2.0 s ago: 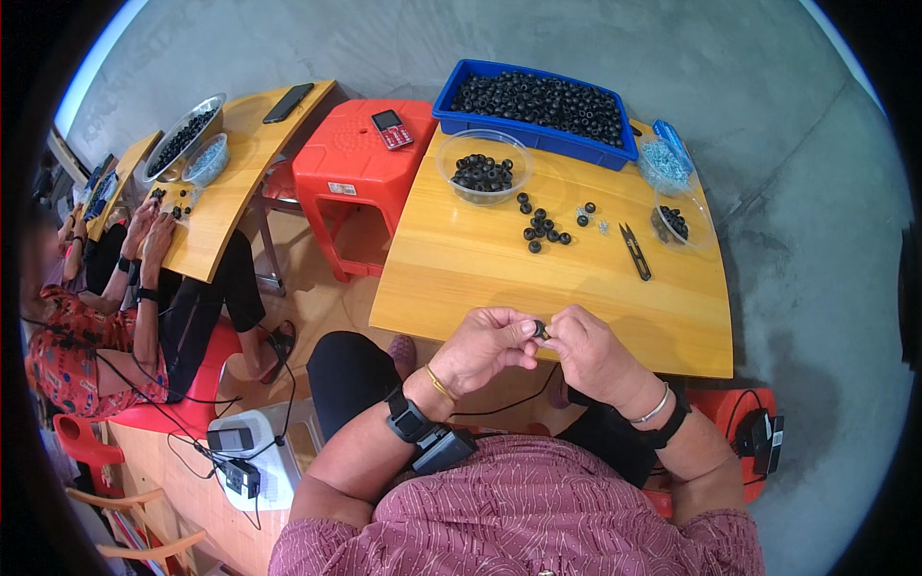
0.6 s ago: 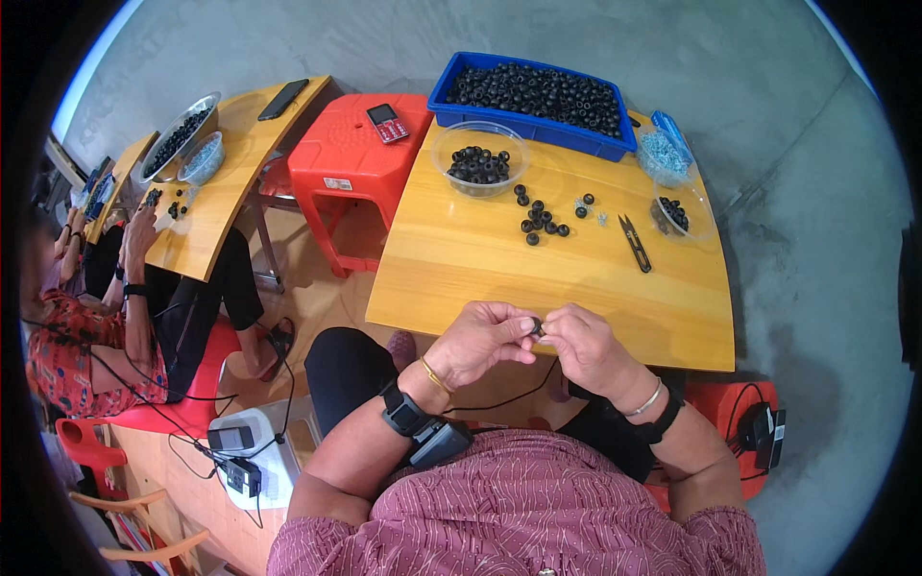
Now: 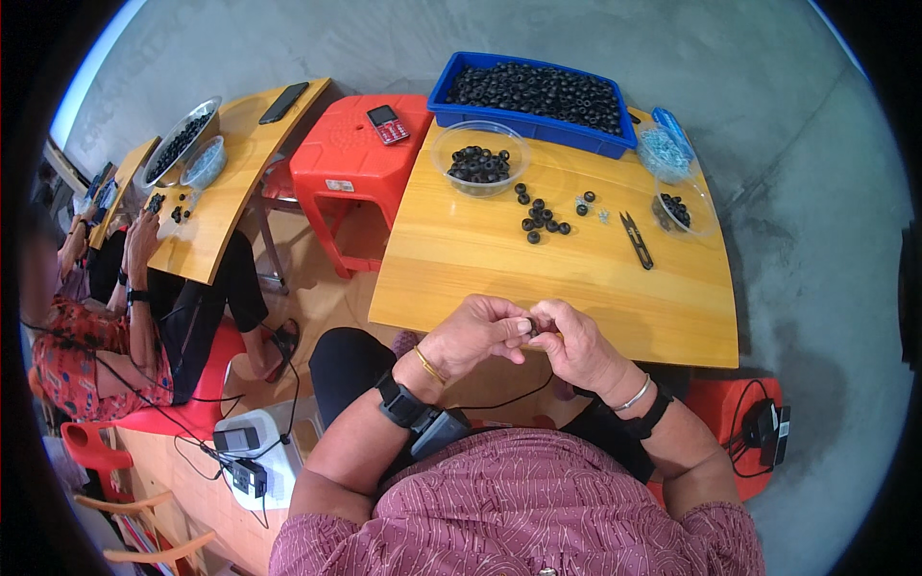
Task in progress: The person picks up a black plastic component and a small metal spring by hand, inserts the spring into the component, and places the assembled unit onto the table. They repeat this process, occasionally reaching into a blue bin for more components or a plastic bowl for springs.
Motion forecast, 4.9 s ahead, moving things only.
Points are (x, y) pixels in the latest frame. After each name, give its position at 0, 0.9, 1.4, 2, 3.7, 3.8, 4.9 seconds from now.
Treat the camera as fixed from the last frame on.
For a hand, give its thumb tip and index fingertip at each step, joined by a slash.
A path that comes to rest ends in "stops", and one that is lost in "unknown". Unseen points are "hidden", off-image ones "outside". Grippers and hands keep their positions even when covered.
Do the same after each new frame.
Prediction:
black round plastic component: (533, 327) (533, 326) (536, 326) (539, 326) (540, 335) (541, 336) (552, 303)
left hand: (525, 322)/(533, 324) (535, 329)/(536, 336) (535, 328)/(540, 332) (570, 370)/(559, 288) (571, 372)/(568, 307) (571, 371)/(567, 309) (545, 309)/(549, 300)
right hand: (536, 339)/(539, 322) (535, 338)/(534, 316) (531, 339)/(528, 318) (533, 345)/(534, 312) (534, 349)/(535, 327) (534, 350)/(534, 329) (577, 302)/(573, 292)

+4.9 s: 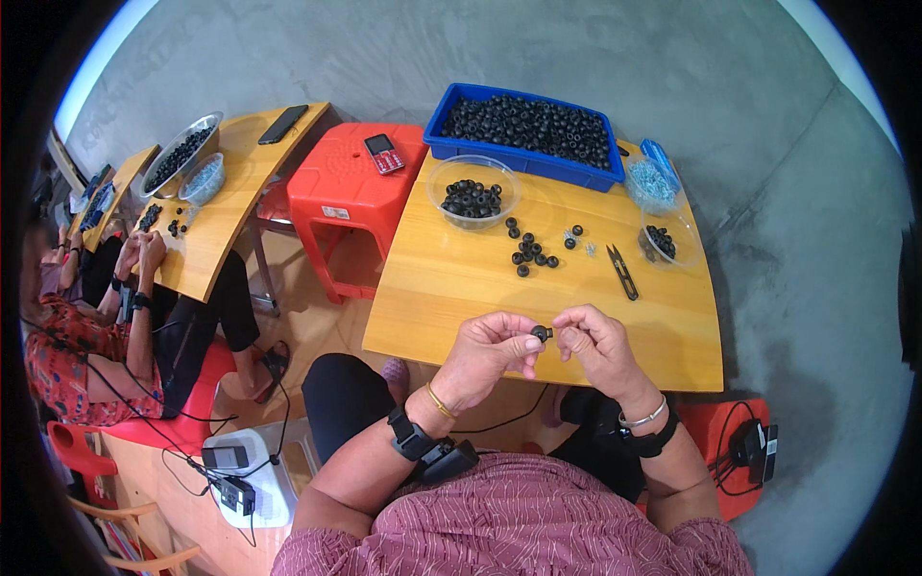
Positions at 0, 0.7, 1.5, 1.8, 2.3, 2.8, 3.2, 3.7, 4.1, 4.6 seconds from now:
handful of black plastic components: hidden hidden hidden hidden (567, 146) (577, 138) (596, 136) (552, 263) (532, 296) (532, 276)
left hand: (533, 340)/(537, 331) (534, 341)/(542, 344) (487, 322)/(497, 314) (478, 308)/(494, 303) (479, 314)/(496, 309) (503, 329)/(499, 304) (528, 353)/(484, 277) (542, 329)/(486, 262) (547, 321)/(492, 257) (545, 304)/(496, 247)
right hand: (564, 333)/(560, 323) (560, 340)/(561, 325) (604, 171)/(608, 165) (576, 163)/(586, 145) (565, 172)/(564, 147) (573, 144)/(578, 139) (594, 127)/(596, 129) (534, 259)/(543, 251) (540, 265)/(540, 258) (583, 234)/(569, 234)

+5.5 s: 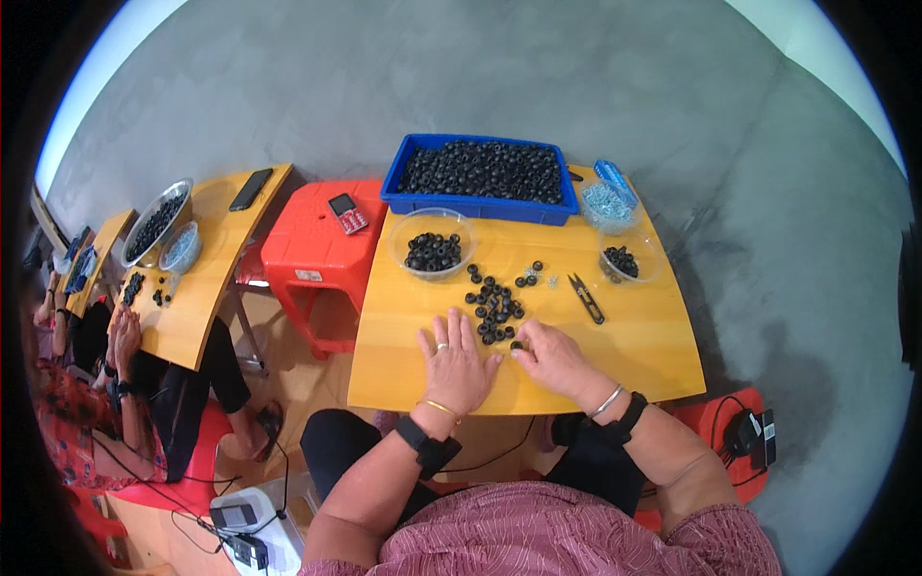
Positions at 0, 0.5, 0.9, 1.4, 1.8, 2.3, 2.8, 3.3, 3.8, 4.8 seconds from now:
black round plastic component: hidden hidden (487, 344) (497, 355) hidden hidden hidden hidden (484, 369) (483, 371)
black round plastic component: hidden hidden (512, 341) (524, 354) (537, 353) hidden hidden hidden hidden hidden
small metal spring: (553, 281) (553, 281) (553, 281) (553, 281) (553, 281) (553, 281) hidden hidden hidden (554, 302)
left hand: (497, 357)/(461, 317) (490, 349)/(458, 313) (477, 372)/(462, 339) (499, 372)/(491, 368) (491, 358)/(486, 356) (493, 371)/(500, 372) (493, 377)/(502, 376) (486, 368)/(496, 374) (475, 360)/(487, 369) (479, 364)/(491, 368)
right hand: (518, 353)/(528, 339) (511, 347)/(517, 334) (515, 349)/(521, 340) (527, 362)/(524, 354) (538, 363)/(537, 355) (526, 351)/(521, 338) (552, 286)/(555, 276) (558, 288)/(561, 277) (568, 312)/(569, 311) (565, 308)/(567, 306)

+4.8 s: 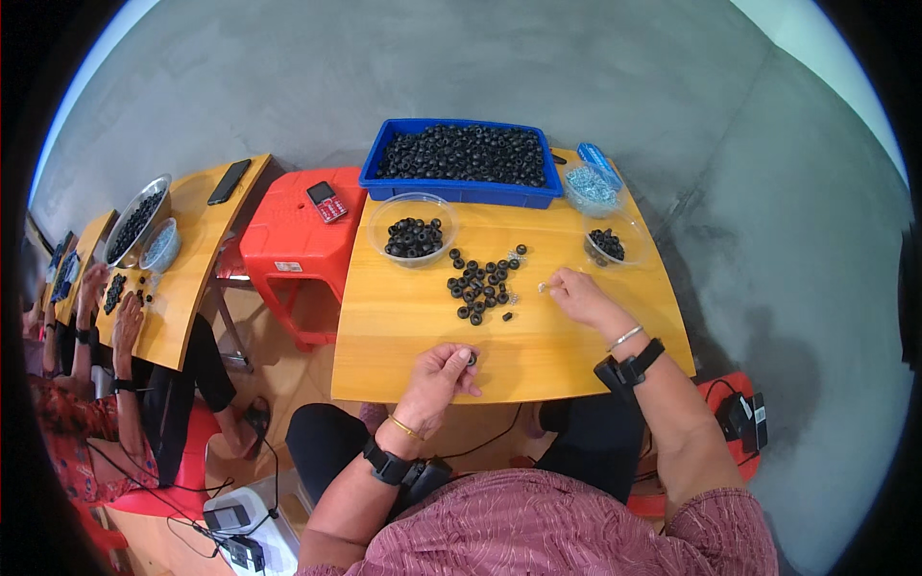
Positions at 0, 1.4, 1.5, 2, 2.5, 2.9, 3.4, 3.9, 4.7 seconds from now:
black round plastic component: (471, 357) (496, 366) (496, 367) (497, 375) (502, 370) (500, 373) (498, 374) (503, 378) (478, 368)
small metal spring: (542, 287) (547, 353) (548, 362) (543, 379) (516, 381) (514, 383) (522, 376) hidden hidden
left hand: (467, 350)/(479, 354) (488, 365)/(504, 356) (486, 367)/(506, 357) (482, 370)/(507, 365) (500, 383)/(506, 361) (498, 385)/(507, 366) (499, 388)/(504, 368) (499, 390)/(505, 372) (479, 374)/(483, 367)
right hand: (553, 292)/(555, 290) (553, 337)/(540, 338) (555, 343)/(542, 347) (558, 352)/(544, 361) (526, 361)/(518, 363) (521, 369)/(514, 369) (531, 363)/(523, 360) (516, 374)/(518, 371) (538, 338)/(531, 325)

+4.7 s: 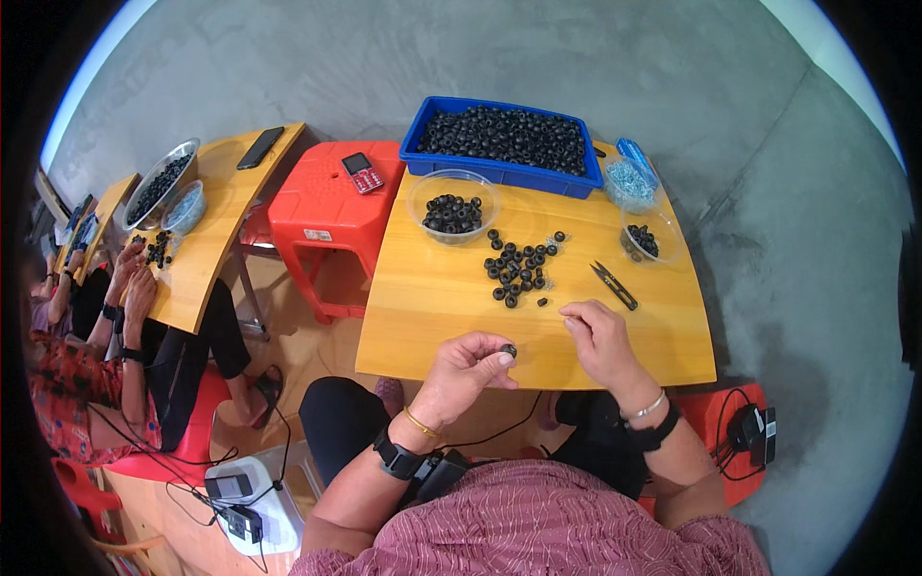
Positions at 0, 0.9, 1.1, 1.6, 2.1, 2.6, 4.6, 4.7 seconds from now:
black round plastic component: (509, 351) (511, 355) (525, 358) (518, 359) (515, 356) (518, 360) (522, 368) (521, 367)
small black plastic plunger: (542, 301) (550, 330) (536, 348) (529, 357) (545, 346) (543, 351) hidden hidden
right hand: (570, 326)/(565, 312) (557, 333)/(552, 331) (546, 353)/(541, 344) (542, 362)/(531, 350) (550, 353)/(550, 339) (554, 351)/(551, 348) (540, 370)/(541, 371) (541, 371)/(541, 371)

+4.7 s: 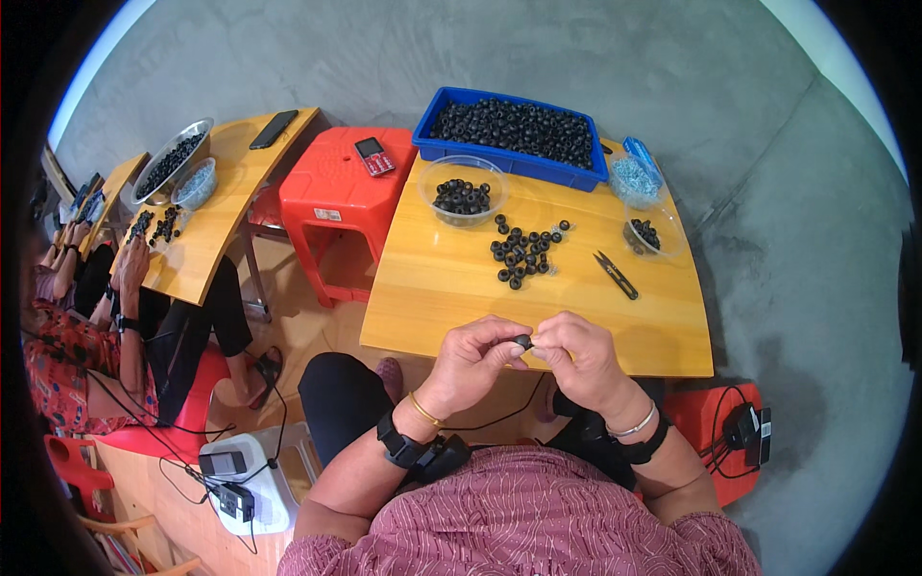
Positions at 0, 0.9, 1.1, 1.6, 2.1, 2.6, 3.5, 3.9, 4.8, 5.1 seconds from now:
black round plastic component: (523, 341) (525, 350) (525, 345) (523, 343) (523, 346) (527, 356) (530, 353) (531, 350) (550, 359) (554, 356)
left hand: (517, 350)/(529, 334) (522, 352)/(533, 343) (520, 348)/(531, 339) (511, 339)/(524, 339) (513, 340)/(526, 341) (514, 344)/(528, 345) (526, 355)/(537, 359) (525, 359)/(535, 354) (560, 382)/(565, 327) (562, 377)/(566, 327)
right hand: (542, 345)/(542, 345) (537, 350)/(540, 350) (536, 346)/(541, 344) (532, 354)/(538, 350) (530, 355)/(539, 349) (526, 364)/(521, 334) (524, 369)/(521, 342) (525, 369)/(521, 339) (536, 375)/(539, 351) (539, 368)/(542, 347)

